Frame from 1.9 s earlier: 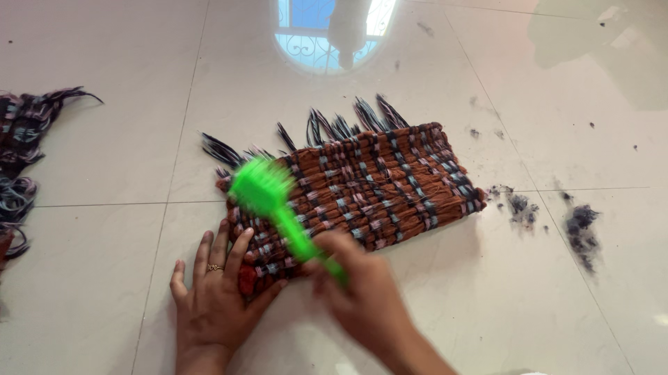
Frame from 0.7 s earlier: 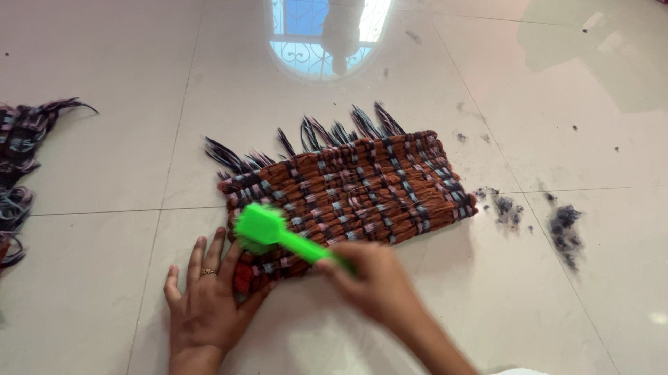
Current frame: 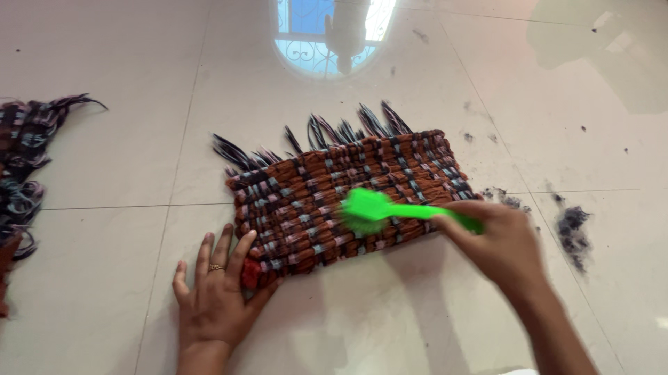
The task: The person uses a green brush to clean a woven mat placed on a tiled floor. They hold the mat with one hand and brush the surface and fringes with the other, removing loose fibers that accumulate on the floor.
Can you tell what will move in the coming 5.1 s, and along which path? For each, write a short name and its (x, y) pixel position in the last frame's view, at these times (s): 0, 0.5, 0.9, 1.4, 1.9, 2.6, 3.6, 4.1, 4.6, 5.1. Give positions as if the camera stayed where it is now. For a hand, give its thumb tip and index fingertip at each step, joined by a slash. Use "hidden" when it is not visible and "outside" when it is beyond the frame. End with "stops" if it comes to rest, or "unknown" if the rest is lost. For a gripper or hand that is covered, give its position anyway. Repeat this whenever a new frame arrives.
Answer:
green scrub brush: (399, 211) (323, 266) (341, 258) (431, 204) (406, 229) (389, 184) (343, 205) (274, 237) (305, 208) (387, 175)
right hand: (428, 224)/(436, 215) (380, 268)/(377, 249) (399, 260)/(400, 244) (479, 226)/(485, 208) (458, 242)/(464, 224) (412, 211)/(427, 225) (379, 226)/(381, 216) (320, 263)/(323, 251) (335, 248)/(336, 234) (407, 210)/(410, 201)

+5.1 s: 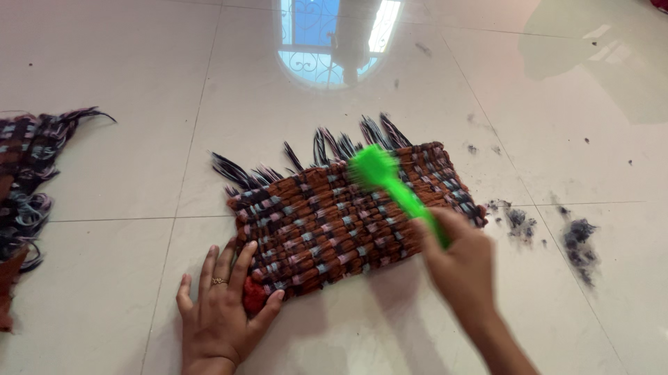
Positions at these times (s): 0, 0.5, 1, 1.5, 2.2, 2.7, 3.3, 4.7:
green scrub brush: (395, 187) (456, 185) (379, 205) (353, 221) (424, 180) (379, 196) (355, 209) (318, 221)
brown woven mat with fringe: (355, 218) (355, 220) (356, 219) (357, 224) (356, 229) stops
left hand: (279, 295)/(250, 240) (280, 296)/(250, 240) (280, 297)/(251, 242) (273, 287)/(246, 240) (268, 279)/(253, 235) stops
right hand: (415, 222)/(417, 213) (454, 215)/(460, 213) (404, 235)/(406, 223) (380, 243)/(375, 222) (434, 210)/(441, 202) (402, 226)/(403, 223) (388, 226)/(387, 221) (357, 246)/(364, 242)

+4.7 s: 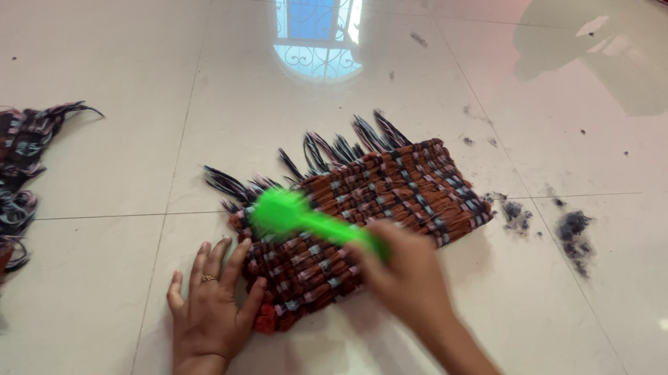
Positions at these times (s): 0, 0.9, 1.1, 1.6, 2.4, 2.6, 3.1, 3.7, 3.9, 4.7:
green scrub brush: (311, 222) (389, 212) (408, 188) (437, 189) (308, 237) (308, 237) (450, 182) (448, 183) (311, 248) (347, 224)
brown woven mat with fringe: (355, 229) (355, 226) (356, 227) (355, 226) (354, 218) stops
left hand: (263, 281)/(245, 242) (265, 280)/(247, 238) (267, 279)/(249, 236) (267, 279)/(247, 238) (275, 295)/(240, 238) stops
right hand: (351, 247)/(358, 242) (422, 217)/(436, 211) (447, 209)/(460, 211) (467, 210)/(482, 208) (327, 257)/(323, 233) (323, 256)/(321, 233) (458, 203)/(468, 194) (460, 197)/(474, 192) (341, 267)/(343, 256) (368, 238)/(364, 220)

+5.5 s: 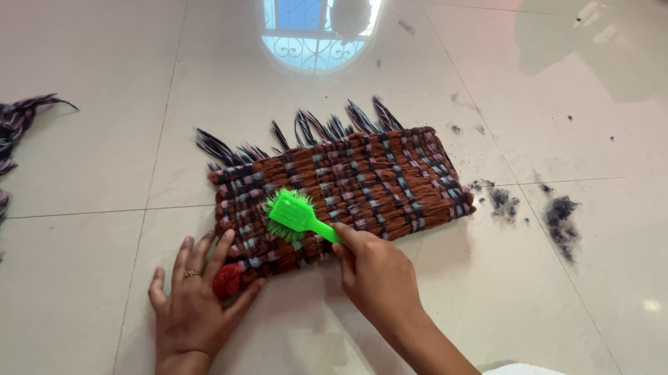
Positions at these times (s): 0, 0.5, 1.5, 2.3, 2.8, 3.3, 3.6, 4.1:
green scrub brush: (313, 224) (373, 227) (299, 263) (331, 223) (325, 252) (394, 224) (374, 229) (418, 226)
brown woven mat with fringe: (339, 200) (339, 202) (338, 196) (339, 198) (334, 199) (327, 200) (301, 208) (309, 207)
left hand: (261, 286)/(227, 230) (261, 286)/(227, 230) (256, 287)/(225, 231) (258, 280)/(226, 231) (257, 282)/(227, 235) (237, 259)/(221, 241) (217, 252)/(167, 217) (293, 290)/(248, 205)
right hand: (335, 242)/(334, 221) (404, 236)/(405, 221) (343, 268)/(346, 263) (357, 236)/(360, 234) (350, 281)/(352, 271) (408, 247)/(408, 235) (393, 254)/(392, 234) (436, 245)/(441, 231)

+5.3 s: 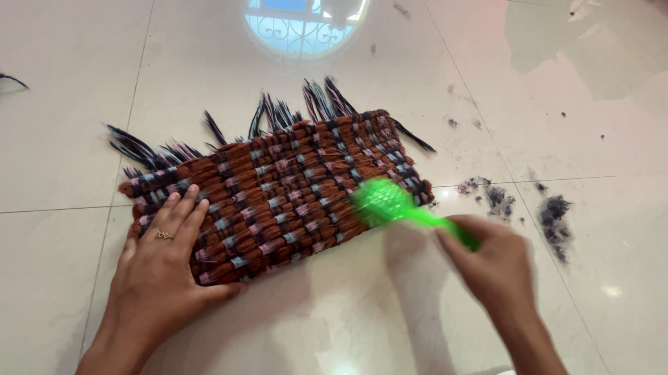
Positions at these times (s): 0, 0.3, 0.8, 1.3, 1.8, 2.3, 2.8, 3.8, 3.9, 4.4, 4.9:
green scrub brush: (411, 214) (312, 237) (401, 181) (428, 183) (472, 179) (421, 180) (326, 209) (380, 156) (313, 194) (428, 163) (493, 160)
brown woven mat with fringe: (274, 198) (277, 198) (276, 199) (279, 201) (277, 200) (276, 200) (299, 222) (304, 216) (306, 216) (302, 222) (284, 210)
left hand: (244, 295)/(203, 197) (245, 293)/(204, 195) (246, 293)/(206, 199) (250, 296)/(211, 200) (247, 293)/(207, 198) (234, 290)/(218, 204) (207, 308)/(236, 240) (268, 282)/(224, 195) (268, 284)/(223, 195) (263, 283)/(213, 196) (248, 266)/(191, 199)
right hand: (431, 231)/(440, 220) (355, 260)/(361, 248) (415, 233)/(417, 223) (440, 223)/(446, 212) (480, 211)/(484, 199) (442, 210)/(444, 199) (364, 236)/(362, 222) (398, 204)/(398, 195) (345, 234)/(344, 229) (446, 196)/(451, 192) (501, 190)/(509, 184)

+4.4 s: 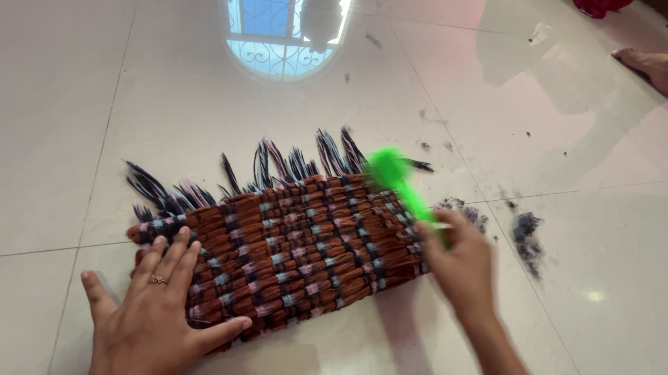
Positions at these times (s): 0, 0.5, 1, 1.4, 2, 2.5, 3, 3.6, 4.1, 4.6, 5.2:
green scrub brush: (404, 192) (465, 187) (427, 216) (333, 262) (355, 236) (343, 248) (476, 216) (421, 236) (312, 271) (414, 210) (480, 202)
brown woven mat with fringe: (282, 258) (265, 243) (263, 243) (267, 235) (264, 227) stops
left hand: (244, 324)/(189, 240) (229, 305)/(168, 238) (229, 299)/(178, 235) (266, 304)/(240, 224) (261, 293)/(235, 213) (265, 289)/(234, 211) (260, 290)/(229, 212) (266, 291)/(234, 210) (264, 291)/(235, 212) stops
right hand: (423, 225)/(427, 219) (474, 216)/(482, 209) (445, 246)/(453, 238) (370, 290)/(377, 288) (399, 256)/(402, 250) (382, 267)/(384, 259) (492, 238)/(507, 234) (455, 251)/(465, 239) (361, 280)/(363, 275) (447, 233)/(456, 227) (500, 230)/(510, 240)

